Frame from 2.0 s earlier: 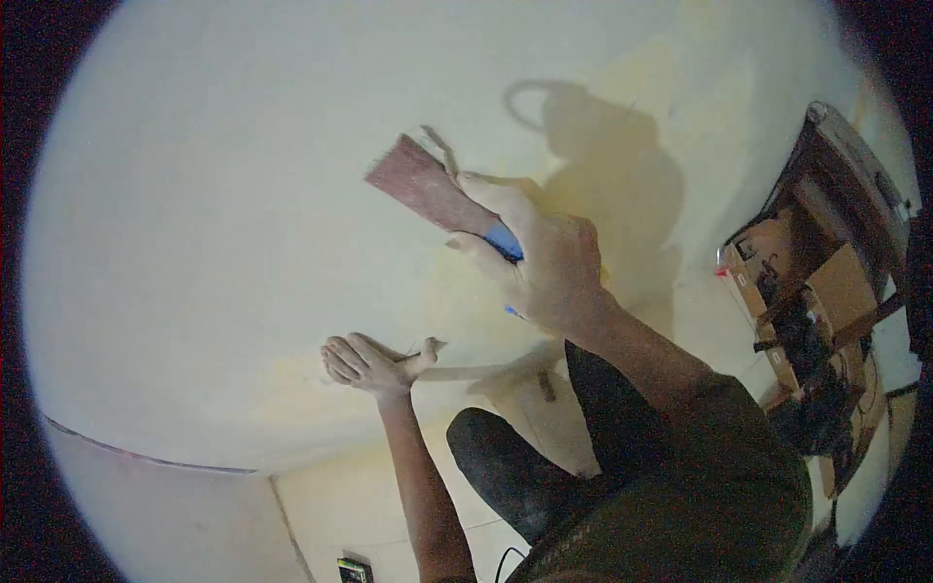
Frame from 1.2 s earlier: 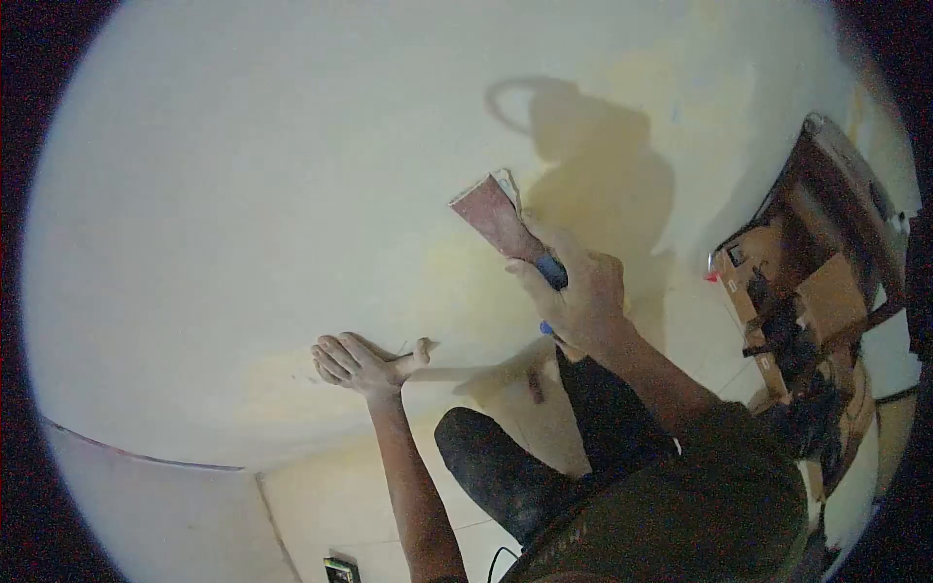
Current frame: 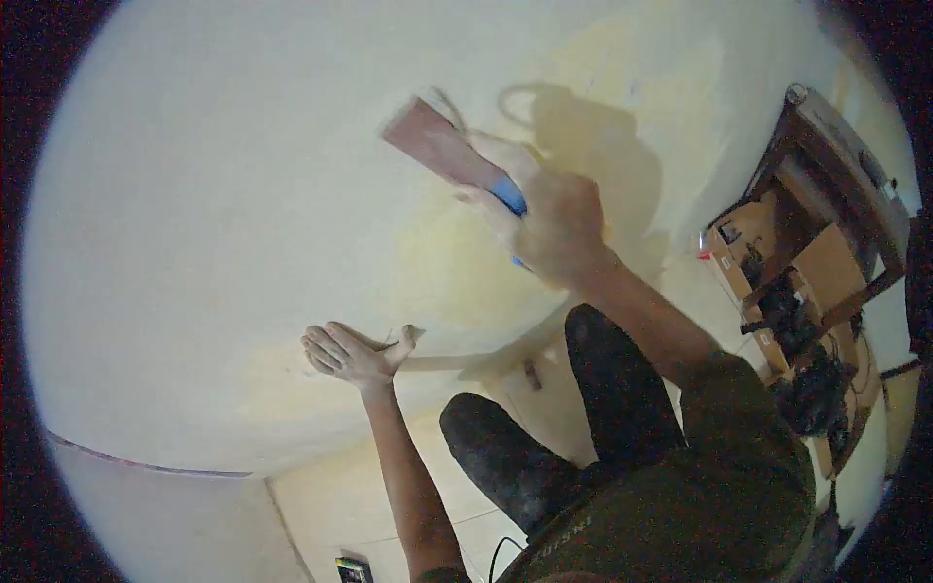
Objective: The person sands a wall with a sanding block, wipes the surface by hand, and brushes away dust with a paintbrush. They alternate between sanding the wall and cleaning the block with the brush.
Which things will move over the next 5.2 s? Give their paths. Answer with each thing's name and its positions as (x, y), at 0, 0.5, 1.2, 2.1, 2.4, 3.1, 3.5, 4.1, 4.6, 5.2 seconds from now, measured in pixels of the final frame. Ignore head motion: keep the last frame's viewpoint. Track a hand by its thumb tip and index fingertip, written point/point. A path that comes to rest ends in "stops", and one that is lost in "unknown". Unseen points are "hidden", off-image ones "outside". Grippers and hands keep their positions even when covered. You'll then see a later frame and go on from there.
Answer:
reddish-brown rolled sandpaper: (437, 146) (467, 188) (435, 216) (527, 320) (583, 311) (532, 323) (437, 373) (486, 364) (412, 374) (404, 367)
blue-handled paintbrush: (510, 203) (525, 240) (492, 262) (577, 395) (607, 371) (572, 396) (498, 418) (548, 430) (480, 429) (486, 399)
left hand: (406, 321)/(327, 324) (414, 325)/(324, 323) (412, 324)/(325, 324) (483, 256)/(468, 237) (571, 302)/(566, 285) (542, 341)/(541, 338) (447, 385)/(459, 380) (488, 393)/(509, 381) (424, 385)/(430, 383) (408, 369)/(418, 351)
right hand: (470, 196)/(485, 146) (484, 230)/(503, 185) (457, 261)/(465, 207) (542, 346)/(546, 325) (593, 330)/(593, 325) (547, 361)/(552, 332) (512, 427)/(513, 396) (539, 398)/(524, 415) (510, 449)/(497, 432) (521, 383)/(515, 408)

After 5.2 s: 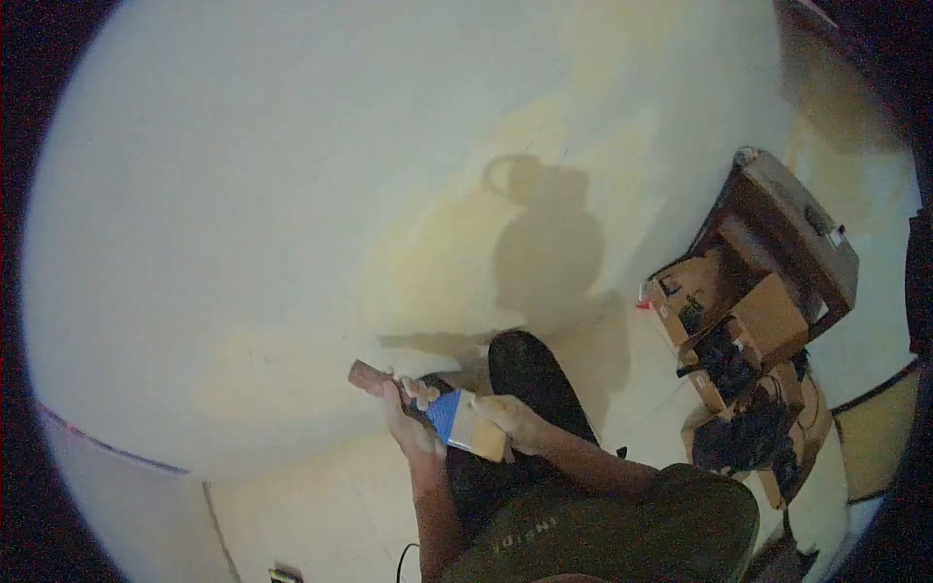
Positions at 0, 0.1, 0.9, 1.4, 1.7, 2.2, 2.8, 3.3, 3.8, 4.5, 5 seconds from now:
reddish-brown rolled sandpaper: (380, 383) (364, 393) (386, 375) (342, 389) (366, 393) (359, 413) (333, 411) (185, 243) (267, 229) (263, 235) (449, 288)
blue-handled paintbrush: (448, 414) (435, 415) (461, 421) (527, 397) (530, 339) (538, 283) (546, 224) (597, 150) (486, 327) (482, 364) (544, 373)
left hand: (384, 385)/(392, 371) (368, 390)/(374, 376) (403, 376)/(407, 363) (348, 388)/(359, 376) (375, 393)/(386, 384) (375, 413)/(373, 400) (347, 408)/(345, 395) (236, 218)/(192, 205) (292, 198)/(270, 192) (291, 209)/(276, 199) (430, 263)/(442, 242)
right hand: (476, 402)/(471, 425) (479, 405)/(479, 422) (462, 453)/(454, 407) (512, 402)/(517, 396) (539, 343)/(539, 333) (542, 312)/(538, 298) (552, 258)/(547, 241) (582, 198)/(574, 174) (509, 337)/(488, 324) (494, 381)/(478, 370) (542, 339)/(545, 341)

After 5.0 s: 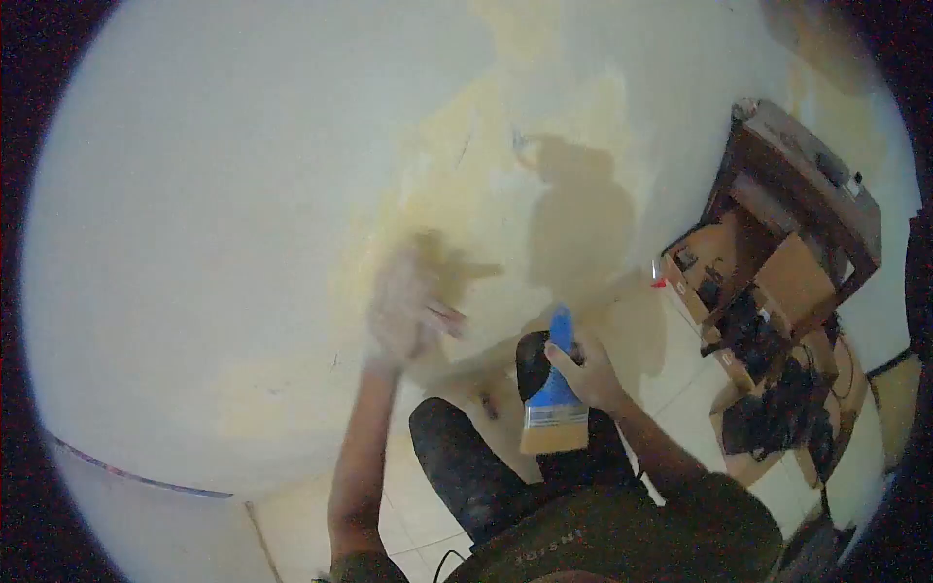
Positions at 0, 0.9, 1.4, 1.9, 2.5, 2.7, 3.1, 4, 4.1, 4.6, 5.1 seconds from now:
reddish-brown rolled sandpaper: (434, 310) (489, 357) (501, 378) (586, 382) (529, 360) (533, 371) (566, 366) (518, 372) (511, 379) (524, 381) (541, 401)
blue-handled paintbrush: (557, 388) (513, 378) (511, 399) (491, 428) (477, 367) (439, 349) (470, 412) (463, 410) (457, 414) (474, 422) (489, 444)
left hand: (406, 287)/(419, 260) (499, 378)/(497, 383) (527, 412)/(497, 399) (504, 427)/(492, 413) (482, 362)/(473, 334) (445, 319)/(440, 298) (492, 392)/(507, 377) (485, 370)/(487, 364) (480, 376)/(484, 369) (503, 418)/(480, 372) (528, 441)/(541, 389)
right hand: (548, 351)/(554, 351) (526, 324)/(527, 303) (518, 366)/(512, 359) (586, 358)/(569, 361) (532, 342)/(521, 336) (522, 362)/(530, 348) (575, 342)/(571, 326) (538, 357)/(542, 333) (523, 374)/(527, 340) (535, 365)/(550, 367) (547, 397)/(561, 381)

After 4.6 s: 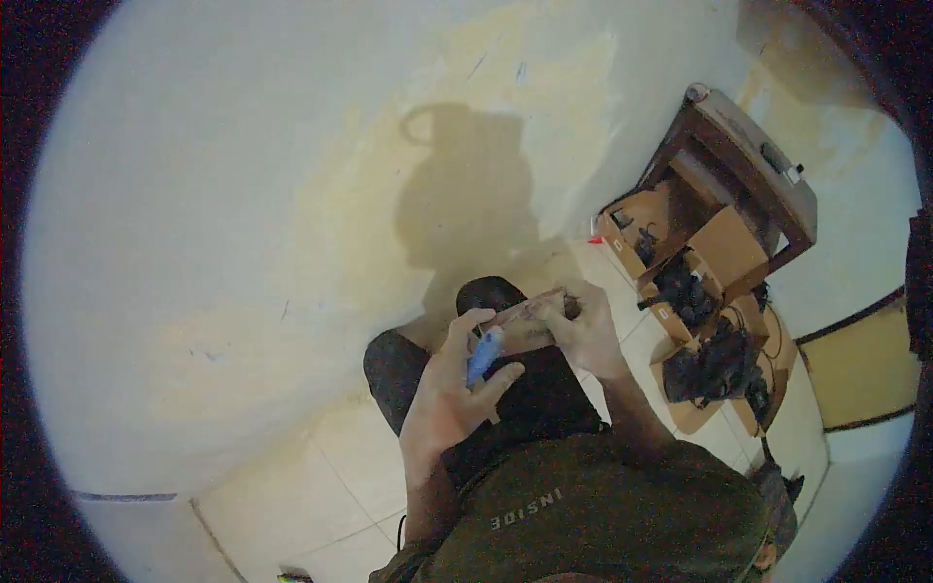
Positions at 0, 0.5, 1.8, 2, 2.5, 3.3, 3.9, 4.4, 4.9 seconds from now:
reddish-brown rolled sandpaper: (525, 324) (542, 344) (469, 302) (461, 293) (500, 296) (504, 326) (489, 321) (478, 333) (486, 332)
blue-handled paintbrush: (480, 373) (492, 397) (506, 382) (505, 388) (531, 365) (540, 387) (536, 380) (533, 392) (532, 393)
left hand: (513, 364)/(479, 317) (537, 386)/(539, 332) (481, 304)/(460, 280) (471, 309)/(454, 281) (506, 321)/(497, 302) (504, 319)/(496, 285) (474, 317)/(472, 277) (475, 315)/(491, 300) (482, 303)/(490, 313)
right hand: (533, 307)/(544, 309) (549, 339)/(561, 321) (499, 372)/(491, 317) (489, 358)/(482, 330) (534, 325)/(497, 340) (529, 337)/(497, 371) (531, 329)/(486, 356) (519, 340)/(478, 371) (522, 342)/(480, 367)

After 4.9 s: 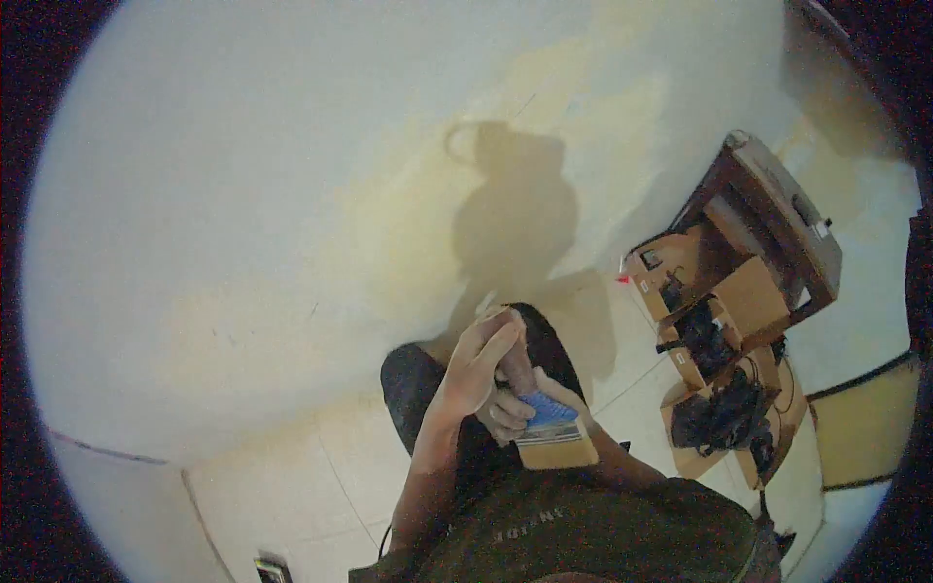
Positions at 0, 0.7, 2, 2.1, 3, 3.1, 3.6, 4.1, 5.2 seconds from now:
reddish-brown rolled sandpaper: (512, 350) (530, 311) (586, 188) (586, 138) (565, 64) (553, 61) (544, 62) (532, 27) (594, 36)
blue-handled paintbrush: (545, 412) (549, 401) (585, 239) (597, 189) (618, 98) (610, 95) (604, 97) (588, 78) (629, 95)
left hand: (511, 322)/(518, 332) (511, 309)/(506, 267) (338, 131)/(269, 86) (351, 123)/(282, 73) (347, 100)/(230, 39) (347, 101)/(227, 44) (332, 119)/(208, 54) (334, 152)/(239, 71) (390, 81)/outside
right hand: (544, 363)/(501, 381) (557, 345)/(525, 345) (581, 215)/(593, 201) (582, 166)/(593, 153) (587, 93)/(589, 58) (582, 91)/(582, 57) (569, 90)/(564, 56) (564, 78)/(572, 40) (597, 69)/(615, 46)

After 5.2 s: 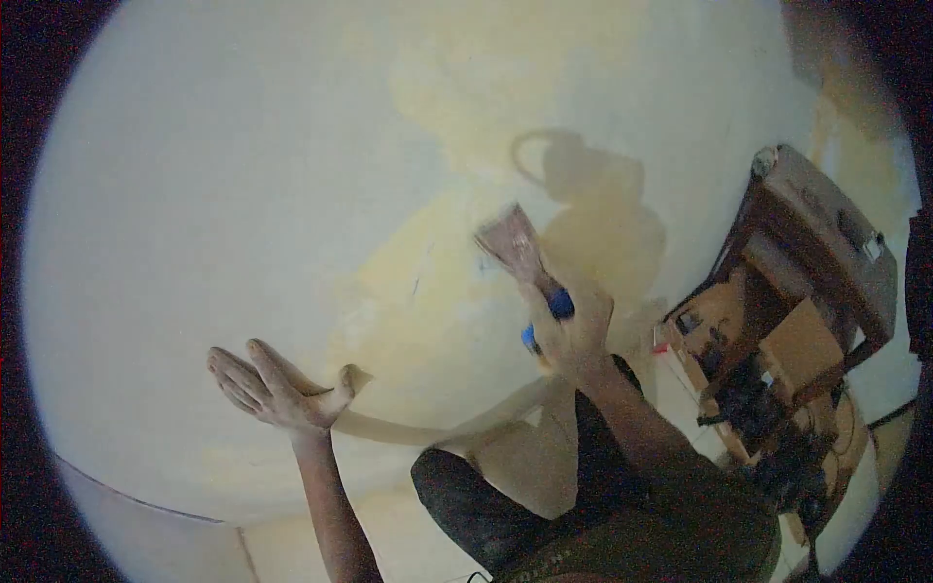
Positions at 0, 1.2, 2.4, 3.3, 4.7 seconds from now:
reddish-brown rolled sandpaper: (516, 249) (473, 251) (469, 254) (472, 194) (482, 299)
blue-handled paintbrush: (551, 315) (511, 314) (509, 316) (521, 271) (524, 368)
left hand: (351, 365)/(247, 335) (318, 343)/(225, 312) (315, 352)/(220, 328) (316, 353)/(216, 328) (317, 392)/(212, 373)
right hand: (522, 289)/(538, 256) (477, 291)/(492, 254) (480, 294)/(490, 258) (491, 257)/(511, 209) (480, 336)/(499, 293)

